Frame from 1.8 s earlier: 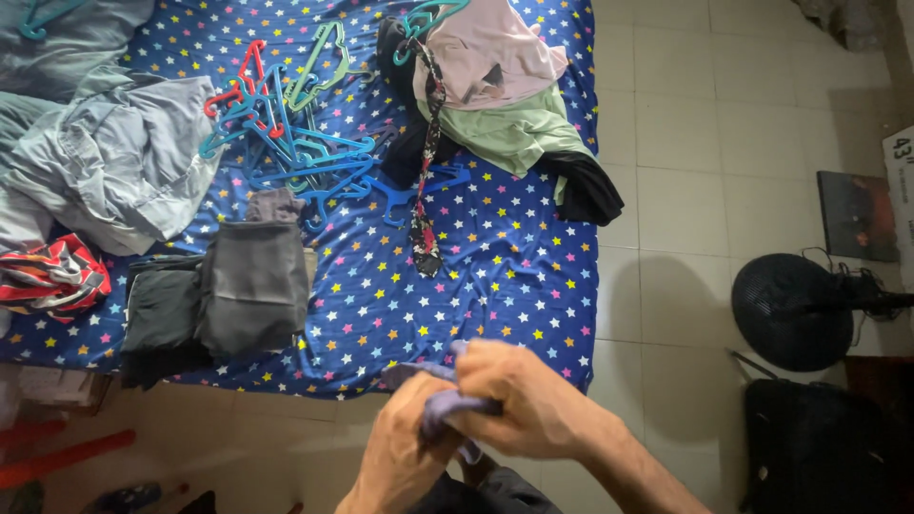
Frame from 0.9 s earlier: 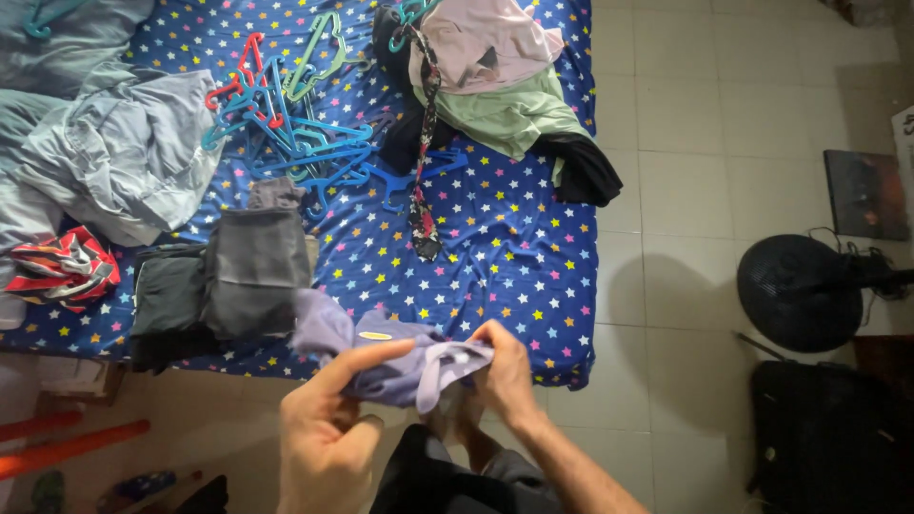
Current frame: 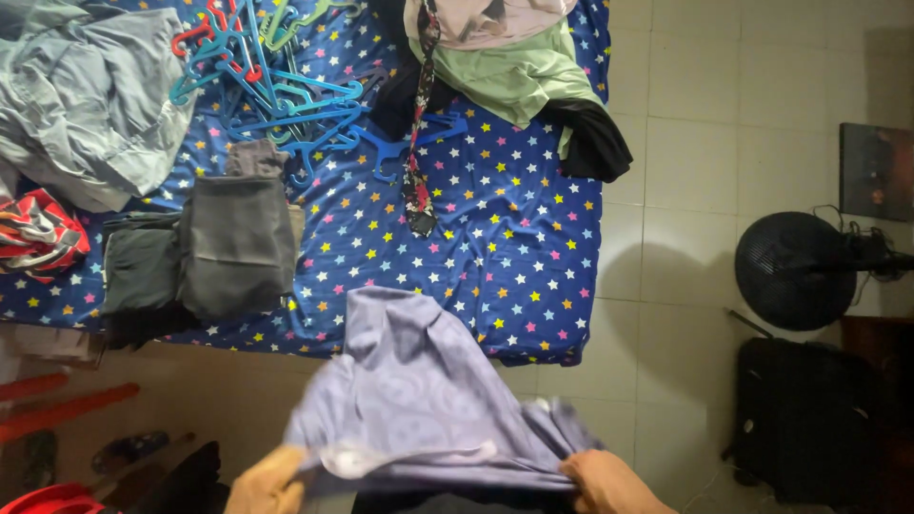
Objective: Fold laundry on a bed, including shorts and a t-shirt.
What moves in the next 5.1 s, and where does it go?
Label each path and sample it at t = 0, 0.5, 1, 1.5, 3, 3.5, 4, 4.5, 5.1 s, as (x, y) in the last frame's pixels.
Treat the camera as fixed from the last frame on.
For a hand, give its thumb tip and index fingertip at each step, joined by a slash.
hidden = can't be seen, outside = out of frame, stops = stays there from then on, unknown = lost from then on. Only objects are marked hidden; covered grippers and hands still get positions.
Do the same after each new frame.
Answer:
purple patterned t-shirt: (426, 407) (432, 438) (456, 405) (462, 337) (479, 209) (476, 192) (475, 179) (469, 196) (459, 190)
left hand: (298, 479)/(308, 457) (288, 480)/(296, 467) (291, 461)/(288, 451) (295, 309)/(285, 311) (324, 131)/(315, 142) (321, 143)/(319, 139) (415, 141)/(415, 131) (395, 167)/(400, 145) (394, 170)/(391, 176)
right hand: (576, 495)/(568, 479) (651, 489)/(641, 480) (654, 469)/(633, 440) (654, 353)/(664, 352) (637, 189)/(629, 206) (635, 161)/(638, 157) (520, 188)/(524, 187) (444, 158)/(457, 174) (443, 162)/(452, 166)

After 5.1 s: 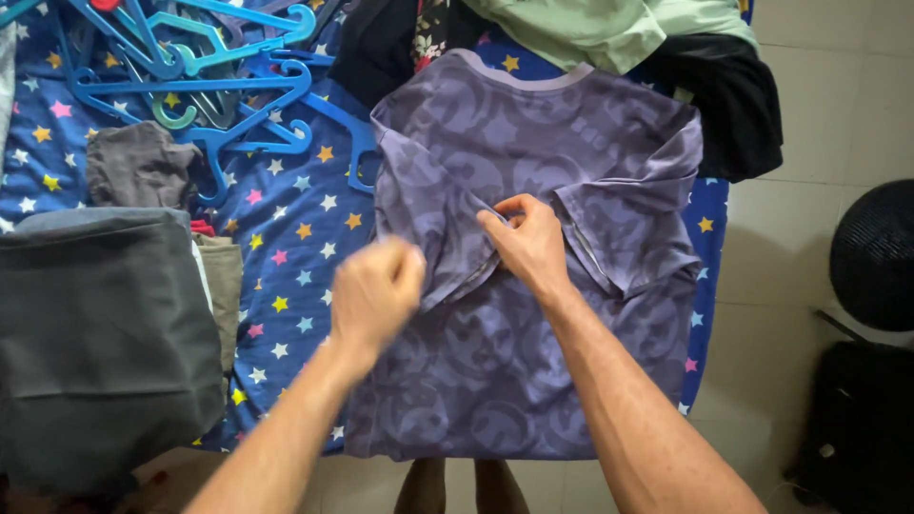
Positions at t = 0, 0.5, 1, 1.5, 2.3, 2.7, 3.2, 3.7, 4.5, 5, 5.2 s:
purple patterned t-shirt: (521, 271) (523, 267) (528, 267) (525, 276) (531, 267) (534, 270) (519, 248) (518, 243) (567, 276) (574, 232) (577, 223)
left hand: (414, 252)/(409, 257) (387, 94)/(377, 92) (379, 159)/(357, 170) (406, 280)/(401, 268) (423, 261)/(434, 267) (408, 282)/(420, 287) (431, 263)/(432, 270) (435, 262)/(442, 266) (522, 265)/(508, 292) (743, 108)/(705, 90) (715, 56)/(694, 63)
right hand: (487, 215)/(499, 216) (503, 208)/(505, 227) (451, 266)/(456, 288) (499, 188)/(522, 183) (495, 183)/(502, 190) (487, 181)/(499, 186) (482, 166)/(488, 162) (491, 142)/(493, 130) (626, 248)/(653, 217) (652, 254)/(676, 227) (657, 256)/(672, 232)

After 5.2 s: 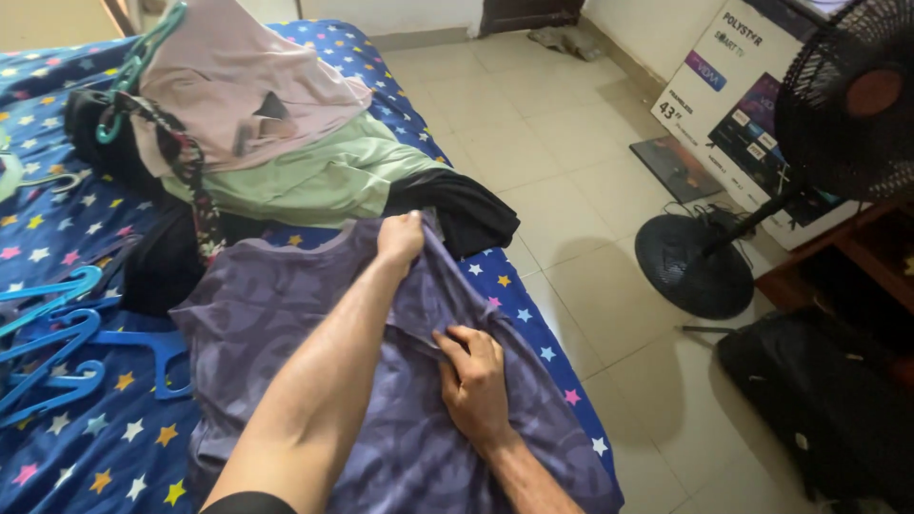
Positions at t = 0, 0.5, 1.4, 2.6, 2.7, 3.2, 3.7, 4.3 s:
purple patterned t-shirt: (393, 374) (388, 367) (391, 364) (386, 390) (372, 411) (358, 405) (350, 407) (341, 416)
left hand: (422, 213)/(420, 223) (420, 211)/(417, 228) (419, 224)/(415, 233) (253, 425)/(254, 420) (198, 434)/(201, 427) (185, 347)/(174, 355) (148, 358)/(153, 365) (121, 375)/(134, 379)
right hand: (447, 359)/(441, 333) (499, 321)/(492, 301) (514, 321)/(517, 322) (520, 330)/(520, 331) (517, 322)/(516, 325) (362, 318)/(382, 309) (273, 330)/(291, 313) (245, 349)/(253, 319)

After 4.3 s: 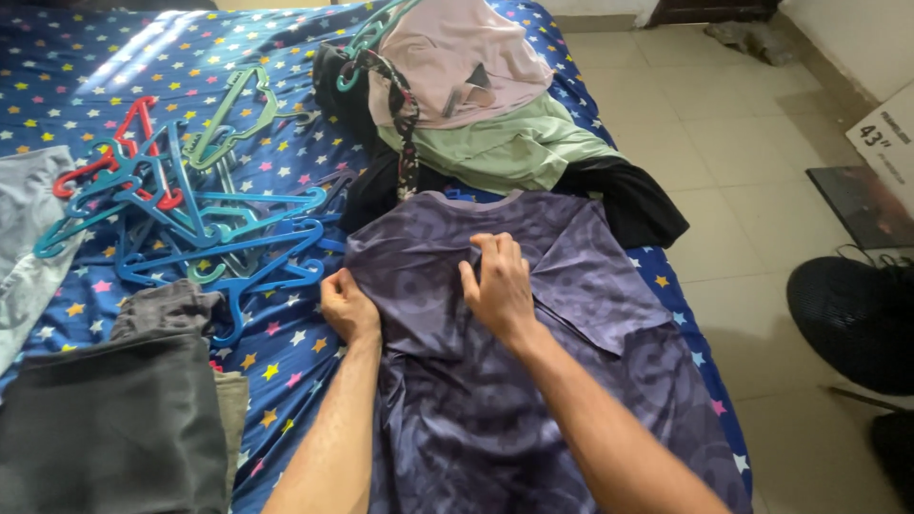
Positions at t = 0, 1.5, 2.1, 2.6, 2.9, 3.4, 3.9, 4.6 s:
purple patterned t-shirt: (514, 350) (520, 374) (514, 374) (518, 374) (518, 372) (515, 369) (528, 371) (531, 365)
left hand: (346, 268)/(349, 275) (381, 375)/(357, 381) (453, 359)/(443, 334) (467, 327)/(467, 323) (412, 293)/(396, 264) (399, 310)/(385, 290) (386, 460)/(373, 475) (384, 475)/(370, 491)
right hand: (466, 268)/(477, 245) (713, 413)/(733, 416) (671, 376)/(693, 379) (673, 377)/(695, 380) (669, 378)/(691, 377) (670, 382)/(694, 378) (688, 379)/(700, 377) (712, 408)/(717, 418)

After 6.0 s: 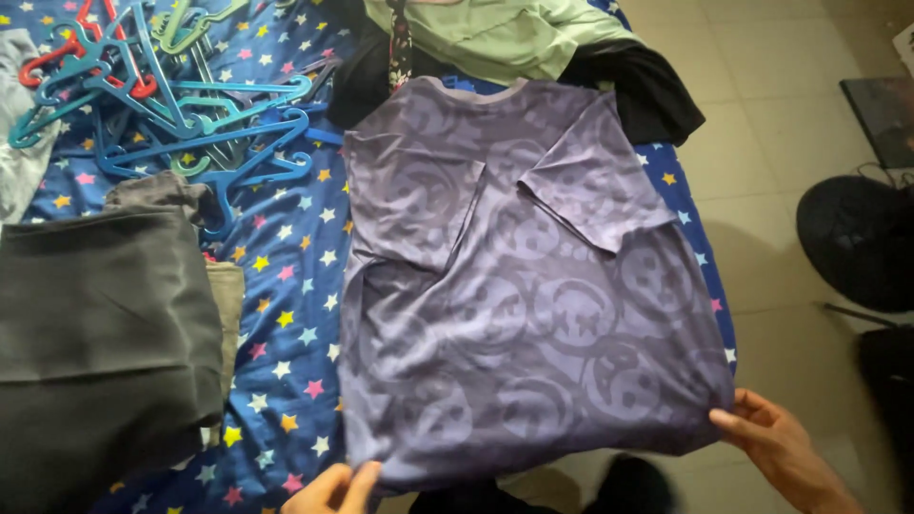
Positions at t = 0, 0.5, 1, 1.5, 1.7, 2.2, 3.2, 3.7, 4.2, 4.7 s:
purple patterned t-shirt: (517, 271) (510, 283) (500, 273) (512, 281) (508, 280) (512, 282) (507, 279) (489, 283) (493, 281) (490, 272)
left hand: (369, 467)/(351, 492) (367, 494)/outside (337, 513)/(329, 509) (376, 416)/(349, 420) (354, 422)/(345, 430) (357, 456)/(345, 458) (367, 259)/(368, 246) (424, 184)/(408, 158) (455, 191)/(388, 143) (452, 186)/(381, 135)
right hand: (717, 412)/(706, 404) (707, 441)/(696, 432) (726, 439)/(725, 447) (703, 354)/(705, 358) (716, 371)/(708, 362) (738, 394)/(738, 397) (683, 248)/(696, 225) (532, 215)/(549, 163) (528, 192)/(540, 162) (541, 168)/(545, 133)

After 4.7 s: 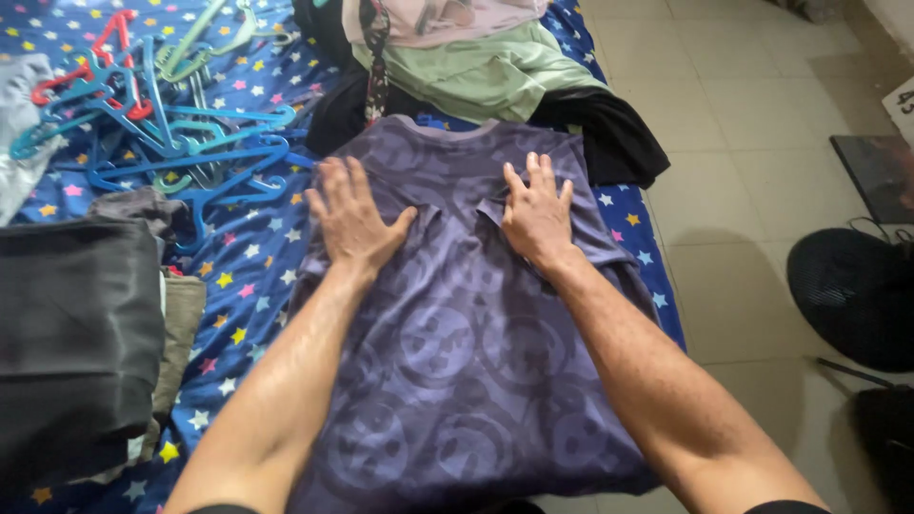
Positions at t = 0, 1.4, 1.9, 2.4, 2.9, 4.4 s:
purple patterned t-shirt: (464, 303) (469, 320) (475, 310) (450, 302) (424, 301) (419, 323)
left hand: (415, 214)/(347, 163) (308, 411)/(282, 395) (358, 391)/(338, 381) (590, 187)/(582, 184) (571, 165)/(559, 174) (488, 145)/(488, 145)
right hand: (503, 200)/(510, 167) (659, 383)/(687, 355) (661, 407)/(676, 416) (633, 448)/(644, 448) (618, 509)/(626, 493) outside/(550, 480)

